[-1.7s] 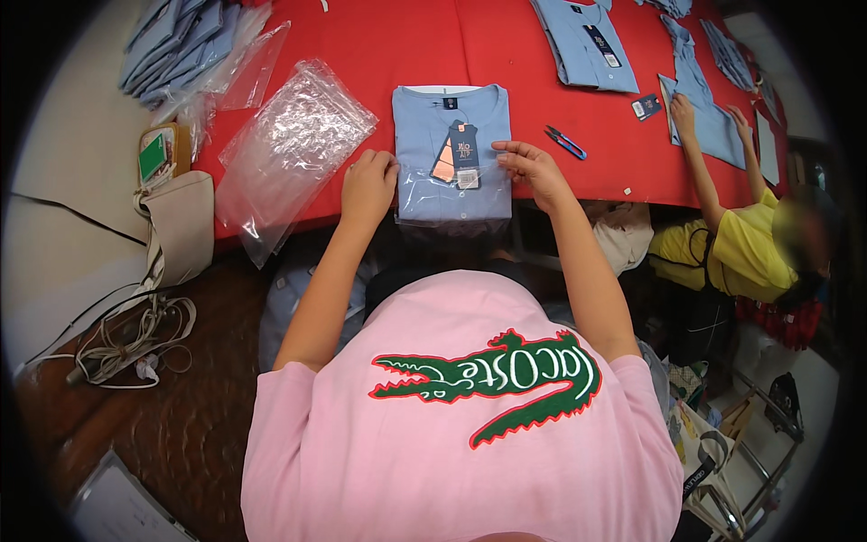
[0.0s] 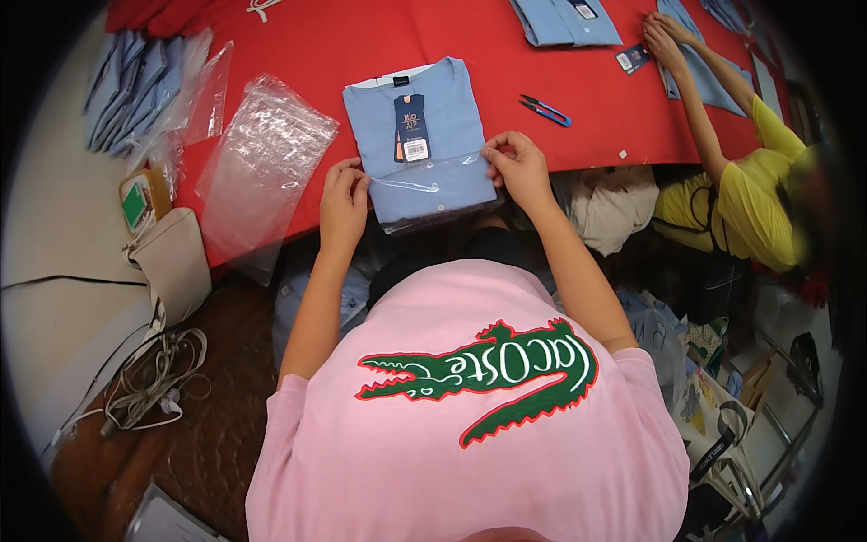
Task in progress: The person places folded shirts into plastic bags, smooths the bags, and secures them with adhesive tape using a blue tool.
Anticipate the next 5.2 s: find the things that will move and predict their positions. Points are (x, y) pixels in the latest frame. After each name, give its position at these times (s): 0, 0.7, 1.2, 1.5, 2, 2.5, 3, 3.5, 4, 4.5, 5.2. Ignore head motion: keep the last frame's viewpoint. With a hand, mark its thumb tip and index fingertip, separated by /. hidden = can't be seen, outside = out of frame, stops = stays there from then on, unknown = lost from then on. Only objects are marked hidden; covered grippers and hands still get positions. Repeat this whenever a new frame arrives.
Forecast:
folded light blue shirt with tags: (420, 142) (419, 142) (421, 143) (414, 160) (411, 161) (414, 161) (417, 157) stops
clear plastic bag: (431, 192) (430, 189) (433, 190) (421, 196) (415, 192) (419, 180) (421, 176) (419, 174) (423, 173) (425, 180) (416, 151)
left hand: (368, 180)/(365, 179) (354, 179)/(351, 177) (366, 178)/(359, 177) (363, 166)/(356, 166) (362, 160)/(353, 160) (353, 143)/(342, 148) (354, 152)/(344, 154) (352, 137)/(344, 138) (363, 145)/(354, 151) (361, 144)/(362, 130) (339, 103)/(340, 116)
right hand: (486, 149)/(488, 150) (474, 141)/(470, 135) (435, 91)/(432, 68) (387, 108)/(384, 94) (474, 175)/(475, 165) (457, 129)/(462, 126) (404, 82)/(408, 82) (417, 142)/(394, 103) (413, 120)/(405, 100) (424, 141)/(412, 126) (439, 75)/(443, 80)

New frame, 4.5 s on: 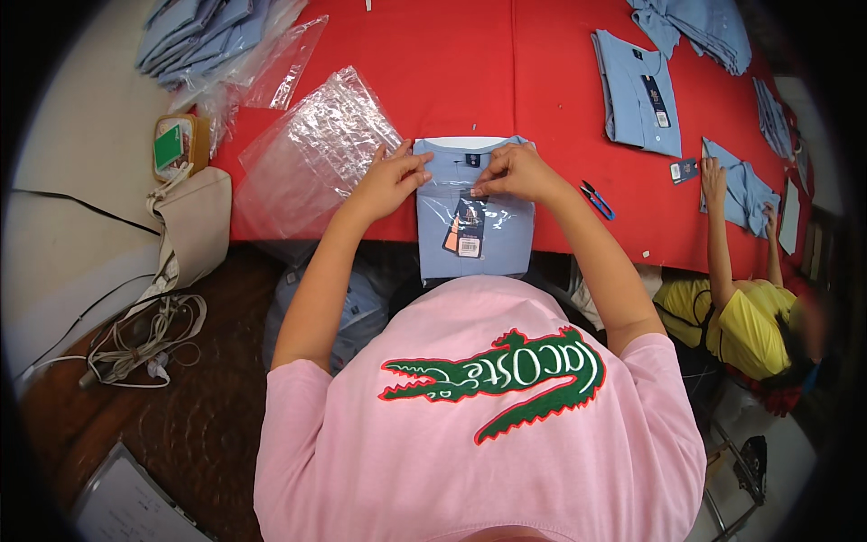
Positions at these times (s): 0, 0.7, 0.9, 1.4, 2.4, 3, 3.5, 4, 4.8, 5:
folded light blue shirt with tags: (474, 210) (474, 210) (481, 186) (493, 81) (479, 120) (481, 120) (484, 128) (482, 123) (483, 116) (480, 110)
clear plastic bag: (474, 230) (472, 201) (476, 174) (492, 108) (477, 149) (479, 147) (484, 130) (482, 122) (483, 116) (480, 109)
left hand: (427, 176)/(430, 161) (419, 128)/(414, 139) (408, 84)/(407, 97) (422, 205)/(418, 194) (487, 113)/(486, 75) (433, 247)/(451, 206) (438, 168)/(439, 179) (456, 150)/(450, 124) (485, 195)/(483, 128) (480, 191)/(481, 127)
right hand: (485, 194)/(478, 175) (519, 138)/(521, 143) (551, 94)/(552, 93) (574, 204)/(565, 196) (467, 113)/(486, 73) (540, 252)/(523, 202) (544, 184)/(538, 186) (535, 154)/(545, 141) (533, 196)/(520, 165) (532, 166)/(509, 156)

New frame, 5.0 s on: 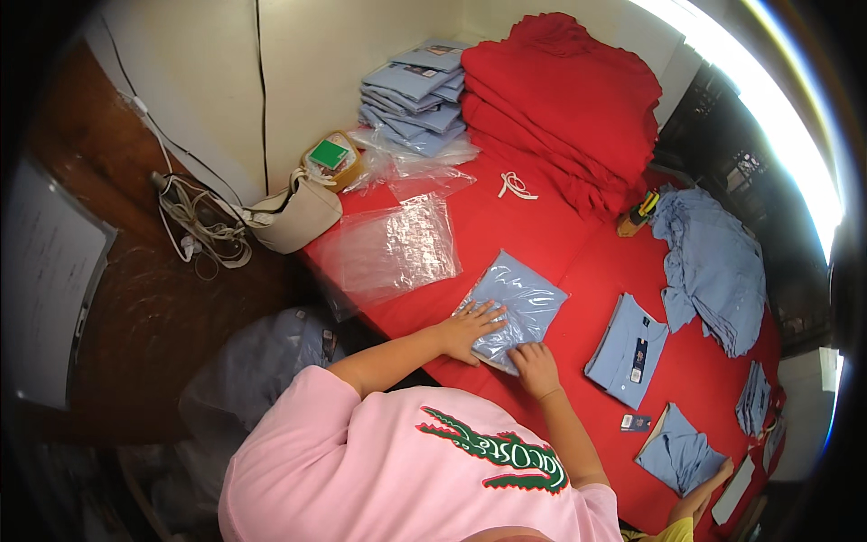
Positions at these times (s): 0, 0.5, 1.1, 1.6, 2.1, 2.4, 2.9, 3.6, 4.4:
folded light blue shirt with tags: (512, 310) (482, 226) (398, 85) stops
clear plastic bag: (512, 310) (482, 227) (398, 85) stops
clear plastic bag: hidden hidden hidden (390, 249) (388, 234) (396, 242) (386, 252) (483, 283) (522, 248)
stack of clear plastic bags: (393, 251) (393, 251) (393, 251) (388, 252) (384, 239) (395, 245) (395, 250) (391, 232) (409, 254)
left hand: (474, 361)/(504, 320) (432, 223)/(433, 224) (398, 64)/(403, 66) (376, 272)/(381, 248) (388, 238)/(387, 235) (367, 251)/(355, 231) (345, 275)/(333, 257) (430, 220)/(436, 203) (450, 251)/(452, 239)
right hand: (519, 365)/(508, 349) (527, 264)/(540, 239) (464, 315)/(472, 303) (447, 277)/(451, 259) (429, 250)/(435, 224) (412, 309)/(412, 279) (393, 308)/(392, 282) (516, 324)/(526, 311) (578, 257)/(576, 250)

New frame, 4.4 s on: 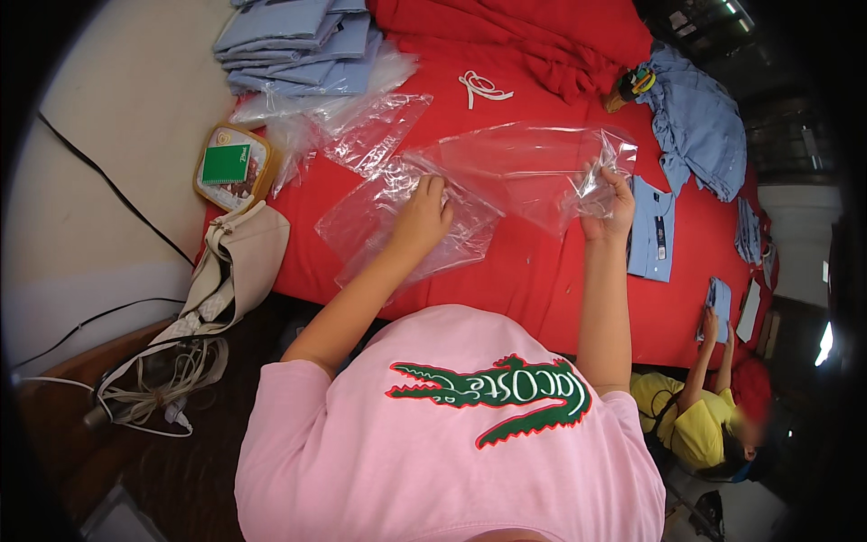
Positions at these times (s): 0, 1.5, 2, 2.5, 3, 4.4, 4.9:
folded light blue shirt with tags: (652, 233) (652, 233) (652, 233) (652, 233) (646, 233) (556, 310) (556, 310)
clear plastic bag: (535, 169) (578, 280) (548, 307) (613, 342) (576, 354) (547, 382) (539, 374)
stack of clear plastic bags: (404, 228) (397, 201) stops
left hand: (450, 201)/(444, 185) (506, 225)/(514, 231) (539, 277)/(540, 257) (622, 325)/(623, 317) (612, 241)/(600, 230) (522, 397)/(514, 379) (507, 366)/(505, 362)
right hand: (608, 172)/(601, 161) (539, 345)/(527, 330) (602, 312)/(605, 305) (646, 352)/(636, 339) (581, 390)/(579, 386) (576, 375)/(573, 369) (573, 348)/(571, 343)

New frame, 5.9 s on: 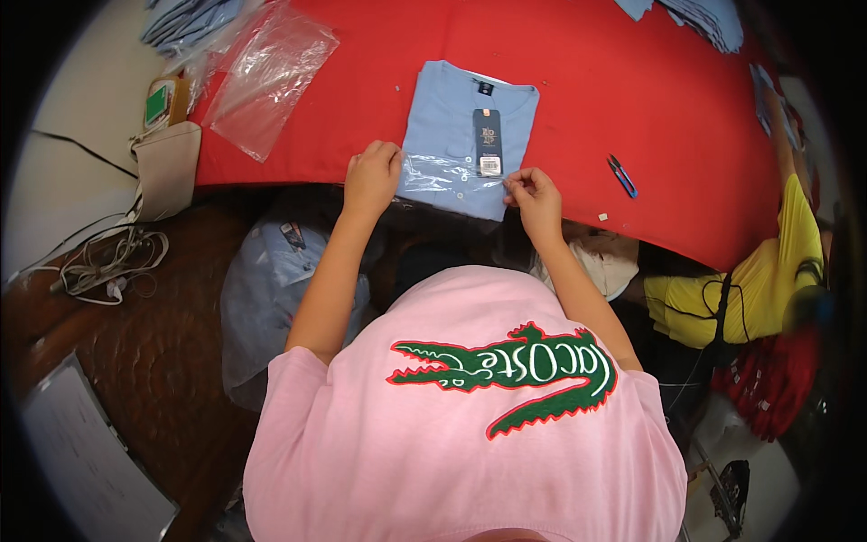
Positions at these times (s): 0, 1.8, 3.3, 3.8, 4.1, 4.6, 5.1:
folded light blue shirt with tags: (469, 141) (466, 140) (450, 156) (451, 154) (451, 152) stops
clear plastic bag: (451, 192) (455, 183) (436, 198) (440, 189) (444, 179) (446, 164) (451, 159)
left hand: (397, 157)/(396, 150) (428, 162)/(429, 147) (421, 158)/(418, 148) (398, 145)/(397, 138) (398, 136)/(395, 127) (408, 105)/(401, 97) (439, 94)/(442, 77)
right hand: (506, 182)/(509, 181) (513, 116)/(502, 98) (495, 193)/(501, 189) (507, 164)/(509, 159) (509, 155)/(511, 148) (513, 125)/(518, 123) (604, 171)/(620, 151)

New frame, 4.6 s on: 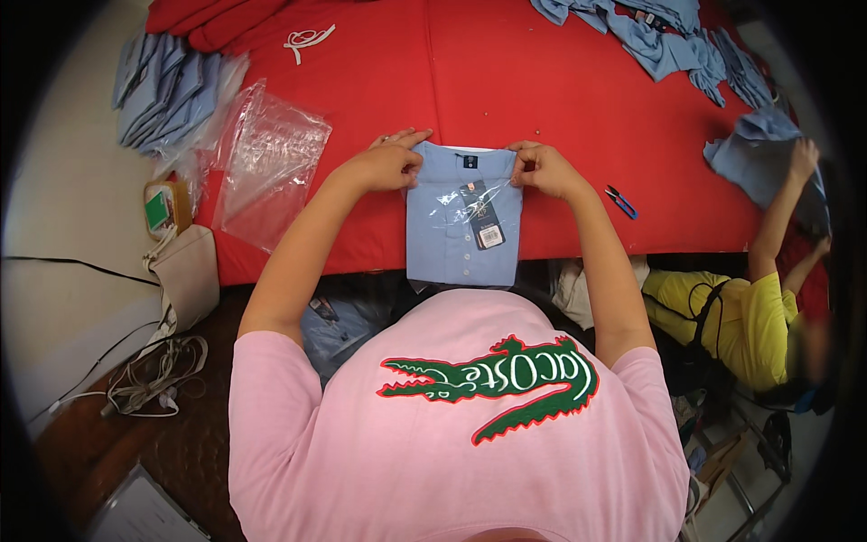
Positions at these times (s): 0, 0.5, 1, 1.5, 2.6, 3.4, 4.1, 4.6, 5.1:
blue thread snips: (622, 203) (614, 194) (619, 200) (516, 145) (474, 162) (475, 163) (470, 161) (508, 140) (489, 155)
left hand: (414, 182)/(406, 176) (442, 167)/(440, 149) (457, 205)/(459, 194) (459, 159)/(455, 155) (459, 157)/(455, 154) (454, 162)/(450, 158) (450, 161)/(447, 157) (416, 129)/(412, 112) (437, 158)/(430, 152)
right hand: (516, 182)/(520, 178) (604, 201)/(616, 179) (620, 209)/(623, 198) (514, 155)/(511, 151) (475, 173)/(489, 178) (476, 174)/(486, 170) (469, 172)/(480, 168) (508, 142)/(501, 147) (474, 163)/(480, 150)

